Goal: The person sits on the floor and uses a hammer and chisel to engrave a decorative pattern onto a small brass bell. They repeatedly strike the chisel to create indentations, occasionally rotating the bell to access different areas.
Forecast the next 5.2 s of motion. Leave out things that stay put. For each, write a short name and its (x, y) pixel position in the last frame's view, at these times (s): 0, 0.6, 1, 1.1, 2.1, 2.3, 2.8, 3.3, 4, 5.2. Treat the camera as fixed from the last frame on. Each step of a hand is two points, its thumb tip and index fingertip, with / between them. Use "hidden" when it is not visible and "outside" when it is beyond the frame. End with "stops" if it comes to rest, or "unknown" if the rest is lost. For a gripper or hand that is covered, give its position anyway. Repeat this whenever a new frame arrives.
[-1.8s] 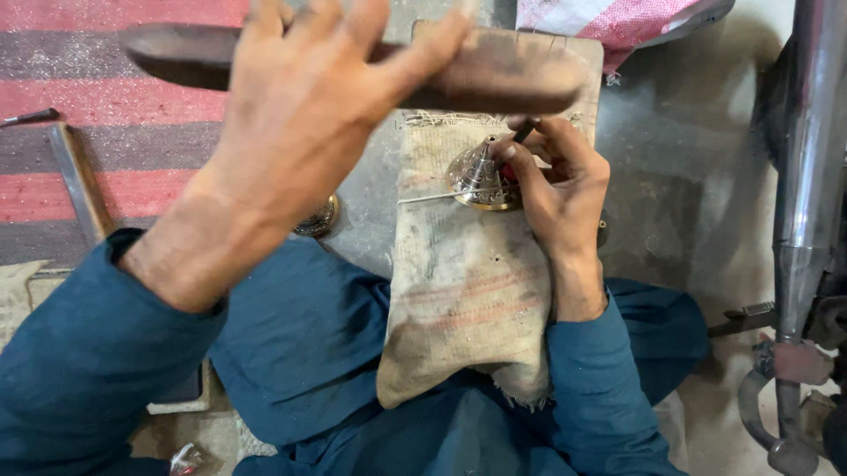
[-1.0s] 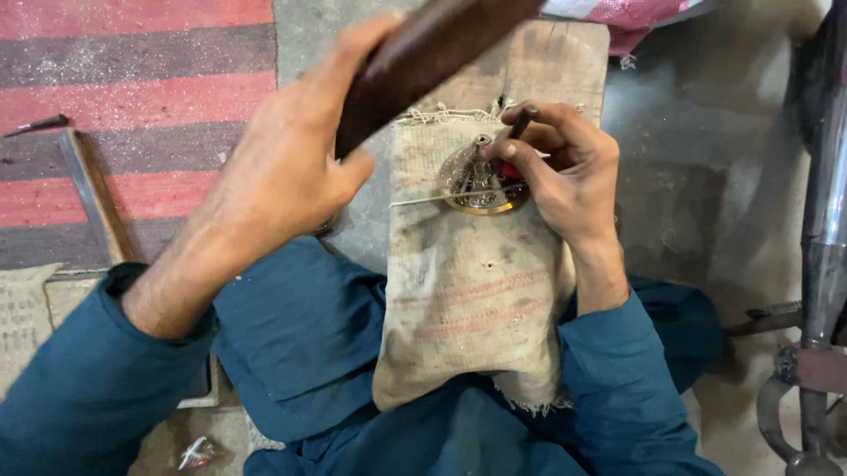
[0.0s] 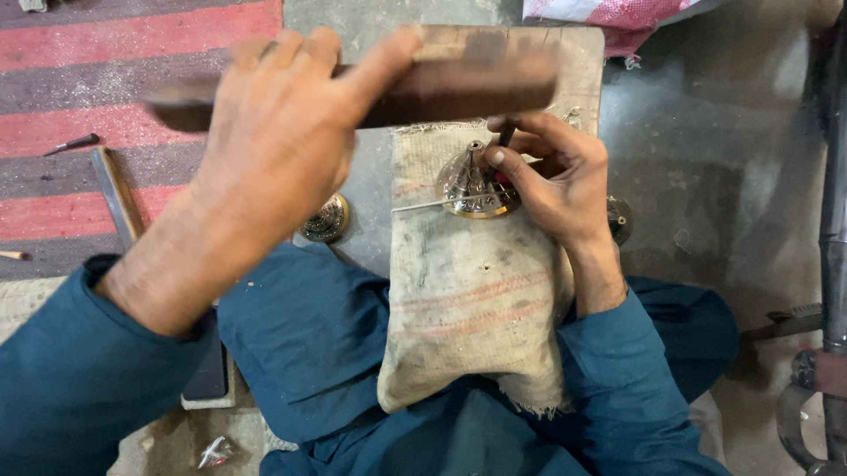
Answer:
dark wooden mallet stick: (357, 93) (357, 72) (408, 36) (359, 76) (282, 398) (288, 404) (283, 463) (288, 416) (277, 333) (341, 165)
small metal chisel with red band: (502, 145) (503, 143) (505, 135) (504, 136) hidden hidden hidden hidden (615, 172) (465, 142)
left hand: (348, 122)/(405, 41) (337, 104)/(401, 22) (356, 109)/outside (346, 100)/(421, 15) (313, 396)/(278, 369) (323, 401)/(289, 379) outside/(312, 435) (252, 394)/(316, 397) (248, 301)/(302, 320) (340, 212)/(313, 130)
right hand: (495, 152)/(498, 120) (497, 153)/(496, 123) (501, 144)/(504, 113) (501, 144)/(503, 113) (609, 205)/(602, 201) (562, 266)/(566, 251) (594, 252)/(588, 249) (576, 219)/(588, 218) (610, 172)/(617, 144) (464, 149)/(458, 119)

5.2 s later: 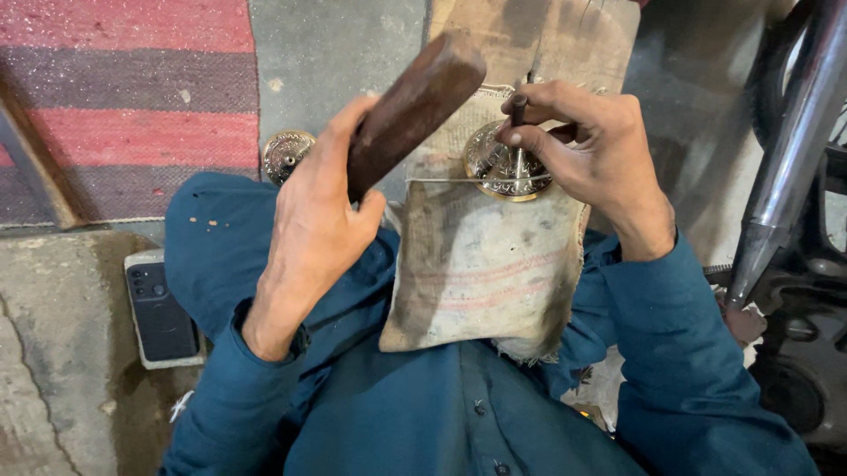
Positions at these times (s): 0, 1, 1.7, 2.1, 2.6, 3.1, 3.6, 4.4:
dark wooden mallet stick: (384, 139) (391, 126) (389, 116) (378, 122) (377, 112) (366, 111) (383, 135) (379, 114)
left hand: (372, 187)/(361, 98) (377, 173)/(367, 90) (368, 159)/(384, 61) (375, 148)/(387, 50) (361, 135)/(394, 54) (405, 180)/(369, 102) (362, 166)/(400, 79) (362, 151)/(398, 70)

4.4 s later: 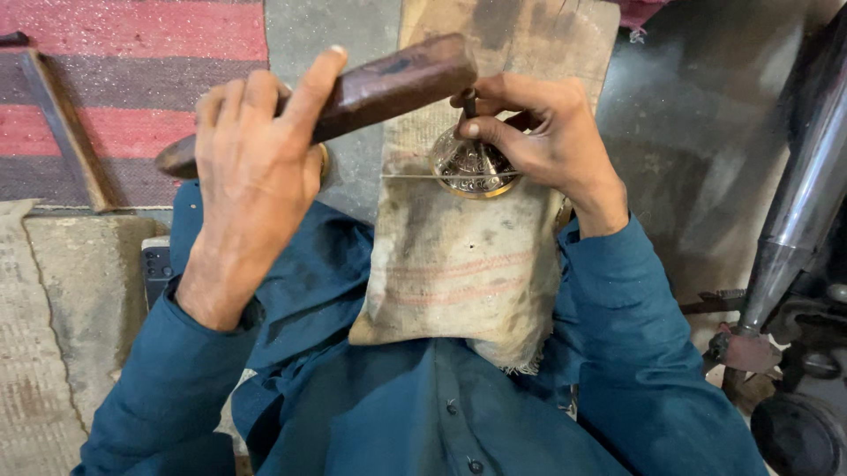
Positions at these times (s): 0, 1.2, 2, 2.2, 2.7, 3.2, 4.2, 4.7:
dark wooden mallet stick: (324, 106) (348, 119) (363, 121) (380, 120) (336, 91) (376, 99) (350, 82) (316, 110)
small metal chisel with red band: (470, 116) (471, 122) (472, 128) (471, 122) (477, 112) (477, 113) (480, 113) (489, 107)
left hand: (316, 142)/(332, 62) (325, 145)/(332, 62) (327, 167)/(343, 76) (333, 153)/(345, 66) (331, 144)/(296, 43) (335, 147)/(351, 52) (315, 119)/(348, 26) (284, 154)/(304, 73)
right hand: (471, 126)/(467, 94) (474, 128)/(466, 96) (478, 136)/(473, 109) (476, 136)/(470, 106) (474, 128)/(472, 93) (472, 128)/(478, 97) (479, 126)/(473, 100) (499, 111)/(490, 87)

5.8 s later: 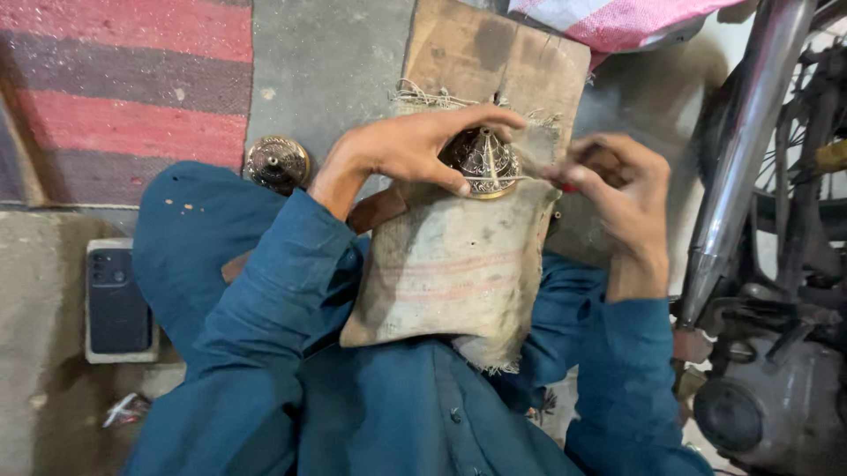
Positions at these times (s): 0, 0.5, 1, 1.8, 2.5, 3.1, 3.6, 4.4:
dark wooden mallet stick: (318, 235) (324, 238) (355, 131) (344, 124) (347, 93) (344, 104) (351, 92) (343, 92)
small metal chisel with red band: (577, 164) (482, 123) (478, 123) (473, 130) (483, 121) stops
left hand: (466, 200)/(527, 122) (331, 271)/(328, 222) (353, 179)/(350, 95) (321, 158)/(353, 82) (341, 146)/(339, 55) (327, 124)/(362, 64) (338, 125)/(361, 53) (318, 112)/(369, 47)
right hand: (569, 169)/(576, 146) (477, 132)/(474, 104) (470, 130)/(472, 105) (472, 136)/(470, 106) (474, 126)/(484, 103) (473, 122)/(482, 101) (477, 125)/(483, 102) (482, 128)/(481, 104)

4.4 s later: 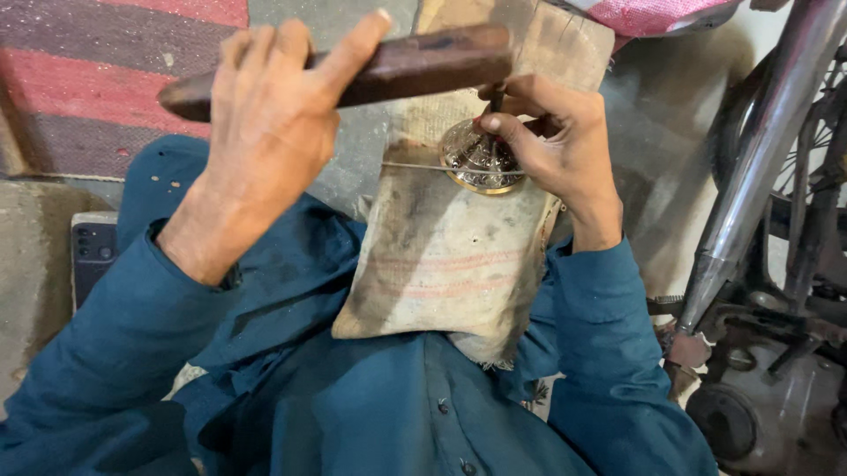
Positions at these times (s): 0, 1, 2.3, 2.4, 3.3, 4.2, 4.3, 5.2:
dark wooden mallet stick: (341, 75) (361, 107) (379, 64) (352, 81) (390, 64) (356, 81) (375, 91) (308, 216)
small metal chisel with red band: (495, 112) (492, 123) (497, 111) (496, 111) (499, 112) (499, 115) (498, 118) (617, 75)
left hand: (314, 93)/(373, 24) (331, 141)/(382, 67) (349, 126)/(386, 25) (321, 117)/(377, 34) (343, 118)/(395, 23) (347, 140)/(350, 44) (349, 152)/(359, 58) (302, 249)/(325, 181)
right hand: (493, 118)/(493, 91) (493, 131)/(489, 101) (492, 121)/(495, 92) (494, 121)/(496, 91) (497, 120)/(494, 95) (498, 124)/(493, 97) (495, 126)/(492, 99) (620, 66)/(621, 59)

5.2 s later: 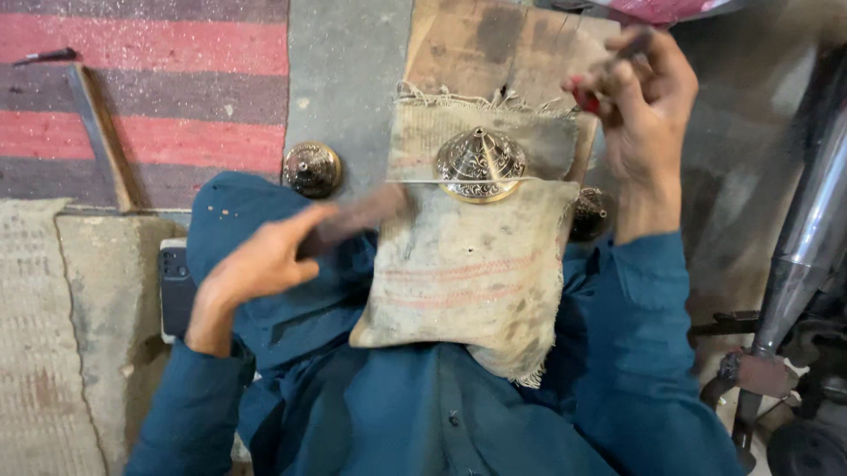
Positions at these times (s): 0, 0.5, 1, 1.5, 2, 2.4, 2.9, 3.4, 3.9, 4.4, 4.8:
dark wooden mallet stick: (324, 233) (325, 244) (325, 244) (332, 236) (334, 120) (312, 136) (319, 101) (317, 109) (331, 87) (330, 103) (331, 106)
small metal chisel with red band: (611, 69) (599, 155) (551, 144) (472, 122) (468, 122) (472, 114) (470, 119) stops
left hand: (319, 263)/(338, 201) (520, 199)/(509, 116) (462, 214)/(500, 110) (341, 265)/(336, 223) (337, 165)/(318, 78) (309, 162)/(323, 94) (330, 143)/(307, 60) (312, 124)/(332, 65) (328, 132)/(323, 44) (321, 119)/(345, 59) (319, 130)/(343, 63)
right hand: (613, 58)/(614, 51) (597, 157)/(599, 136) (550, 154)/(551, 130) (466, 129)/(468, 104) (467, 126)/(466, 102) (465, 121)/(464, 96) (463, 123)/(469, 98) (466, 120)/(471, 94) stops

